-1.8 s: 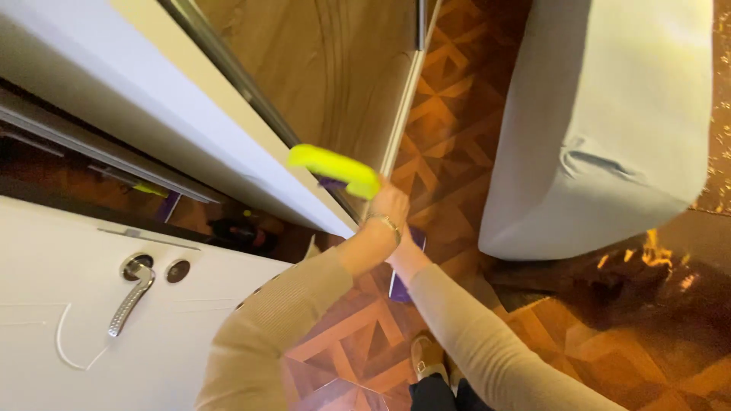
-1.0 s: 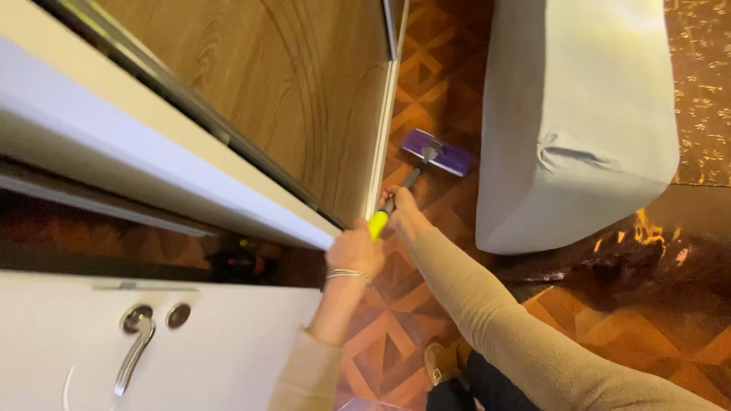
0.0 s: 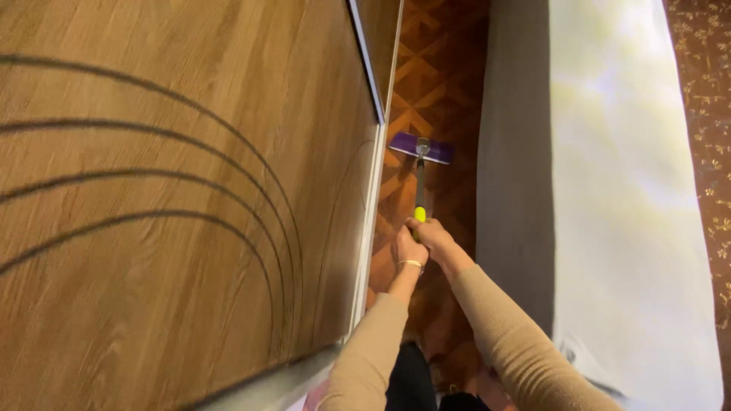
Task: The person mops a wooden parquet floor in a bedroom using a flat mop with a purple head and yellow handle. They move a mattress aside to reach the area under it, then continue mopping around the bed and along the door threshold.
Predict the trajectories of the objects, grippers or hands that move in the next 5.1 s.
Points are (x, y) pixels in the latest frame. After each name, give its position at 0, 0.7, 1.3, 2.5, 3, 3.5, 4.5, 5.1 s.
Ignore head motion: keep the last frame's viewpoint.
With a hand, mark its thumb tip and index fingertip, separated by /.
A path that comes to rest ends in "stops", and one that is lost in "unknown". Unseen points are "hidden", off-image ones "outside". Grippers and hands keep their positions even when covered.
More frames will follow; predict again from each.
flat mop with purple head and yellow handle: (420, 188) (439, 105) (441, 33) outside outside outside outside outside
left hand: (420, 241)/(414, 229) (444, 153)/(446, 155) (449, 79)/(447, 84) outside/(454, 1) (446, 25)/(449, 27) (444, 42)/(448, 46) (424, 56)/(430, 64) (429, 45)/(436, 46)
right hand: (410, 222)/(415, 230) (436, 132)/(445, 134) (439, 60)/(446, 64) outside outside (437, 19)/(444, 21) (421, 17)/(427, 26) (422, 35)/(429, 38)

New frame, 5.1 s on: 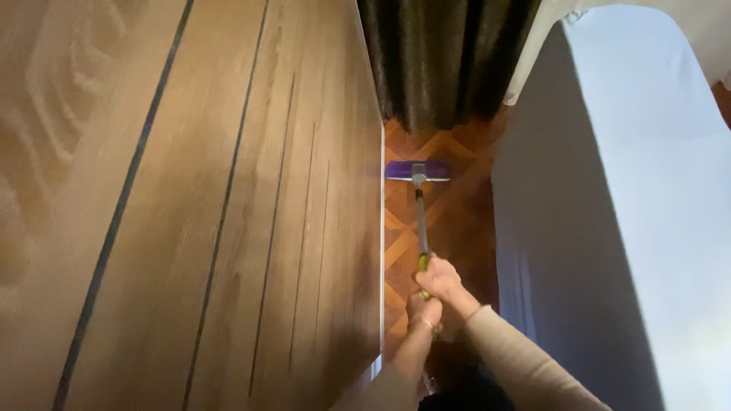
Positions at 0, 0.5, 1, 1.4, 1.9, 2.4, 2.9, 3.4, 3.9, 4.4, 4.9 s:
flat mop with purple head and yellow handle: (421, 226) (410, 222) (413, 209) (403, 210) (403, 225) (414, 214) (415, 227) (428, 301) (427, 249) (426, 258) (431, 330)
left hand: (436, 305)/(445, 300) (422, 275)/(420, 274) (422, 263)/(417, 265) (416, 272)/(414, 273) (407, 306)/(402, 308) (424, 271)/(421, 271) (428, 298)/(422, 300) (440, 383)/(441, 391) (440, 315)/(437, 312) (440, 326)/(430, 322) outside/(438, 407)
right hand: (422, 275)/(429, 265) (402, 250)/(411, 254) (399, 240)/(406, 245) (407, 240)/(405, 247) (382, 268)/(387, 274) (406, 241)/(409, 244) (409, 259)/(411, 266) (405, 338)/(410, 335) (421, 286)/(421, 274) (418, 300)/(425, 283) (418, 397)/(432, 354)

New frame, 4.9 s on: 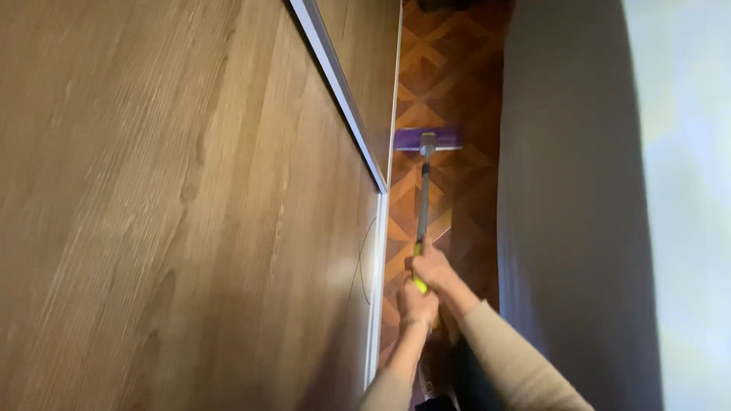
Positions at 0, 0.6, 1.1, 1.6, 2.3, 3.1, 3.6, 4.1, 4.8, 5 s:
flat mop with purple head and yellow handle: (424, 211) (427, 179) (419, 164) (421, 237) (422, 210) (430, 365) outside outside outside outside
left hand: (429, 287)/(427, 281) (439, 245)/(439, 239) (426, 229)/(429, 224) (430, 315)/(430, 302) (436, 268)/(433, 257) outside outside outside outside outside
right hand: (406, 265)/(424, 236) (415, 227)/(430, 202) (407, 207)/(417, 193) (404, 283)/(418, 266) (412, 239)/(421, 222) (411, 410)/(427, 375) outside/(457, 397) outside outside outside

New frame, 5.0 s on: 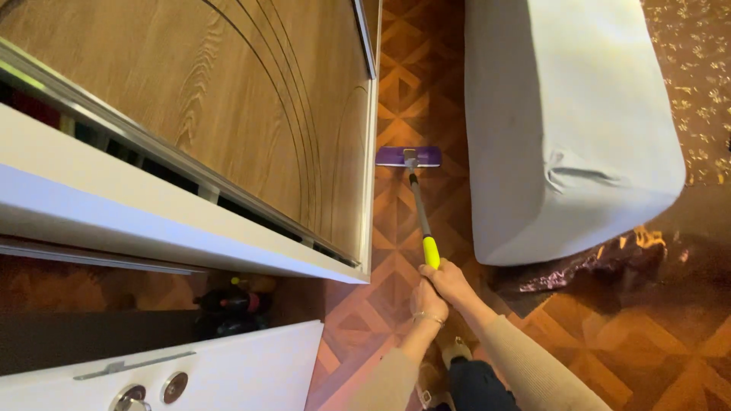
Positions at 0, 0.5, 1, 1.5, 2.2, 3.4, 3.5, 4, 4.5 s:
flat mop with purple head and yellow handle: (421, 213) (413, 147) (412, 207) (418, 293) (415, 218) (414, 344) (413, 321) (413, 401) outside
left hand: (440, 287)/(439, 289) (437, 235)/(434, 235) (425, 281)/(419, 277) (442, 392)/(440, 389) (431, 302)/(432, 297) outside outside/(422, 399) outside outside
right hand: (417, 265)/(428, 268) (400, 179)/(415, 173) (400, 253)/(413, 231) (418, 351)/(426, 316) (405, 268)/(415, 242) (402, 393)/(420, 357) (401, 371)/(418, 340) outside outside

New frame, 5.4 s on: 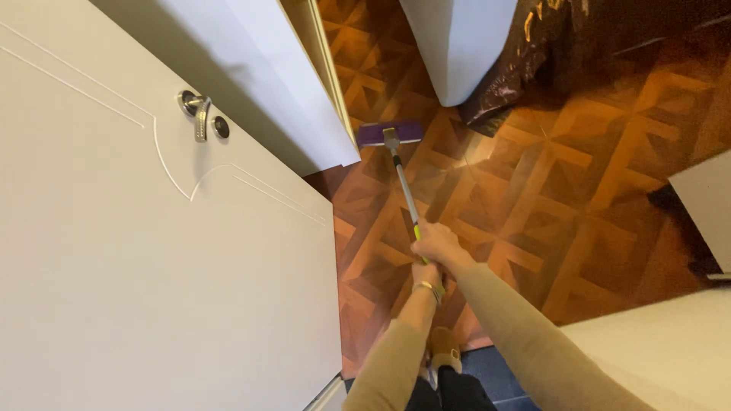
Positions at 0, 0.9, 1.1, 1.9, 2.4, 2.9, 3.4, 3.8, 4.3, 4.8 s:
flat mop with purple head and yellow handle: (409, 200) (444, 276) (442, 220) (467, 280) (489, 316) (518, 209) (518, 193) (501, 281) (494, 300) (591, 236)
left hand: (441, 266)/(440, 258) (452, 341)/(447, 337) (438, 281)/(438, 281) (463, 372)/(466, 372) (481, 401)/(480, 395) (523, 279)/(515, 279) (513, 260)/(510, 265) (473, 366)/(458, 365) (437, 363)/(418, 357) (560, 297)/(539, 287)
right hand: (414, 250)/(418, 229) (433, 314)/(444, 298) (430, 258)/(437, 251) (448, 334)/(462, 301) (459, 350)/(460, 356) (497, 237)/(511, 221) (504, 216)/(513, 209) (473, 288)/(480, 280) (461, 296)/(466, 298) (554, 236)/(551, 239)

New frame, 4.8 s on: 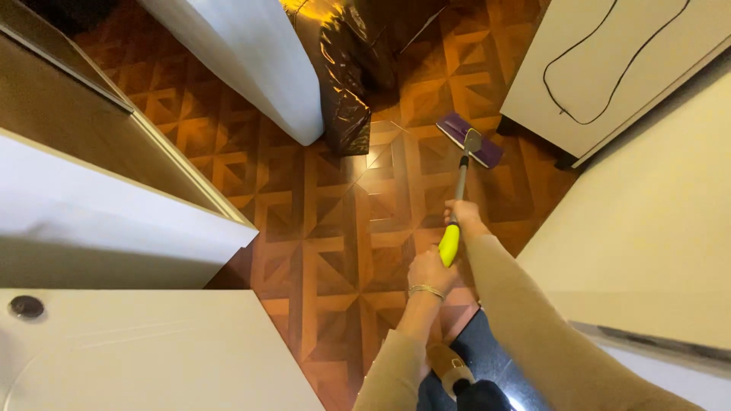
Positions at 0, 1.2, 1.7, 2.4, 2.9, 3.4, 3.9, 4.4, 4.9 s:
flat mop with purple head and yellow handle: (460, 192) (360, 372) (344, 247) (314, 312) (299, 287) (300, 271) (282, 286) (272, 291) (293, 317)
left hand: (454, 265)/(438, 263) outside (361, 295)/(363, 317) (359, 369)/(356, 386) (338, 335)/(333, 341) (355, 303)/(356, 310) (339, 330)/(334, 332) (330, 337)/(327, 341) (198, 382)/(156, 380)
right hand: (444, 203)/(445, 207) (358, 388)/(360, 385) (349, 260)/(357, 262) (330, 334)/(339, 341) (324, 298)/(328, 300) (323, 288)/(323, 289) (298, 302)/(294, 291) (290, 309)/(295, 305) (304, 340)/(307, 331)

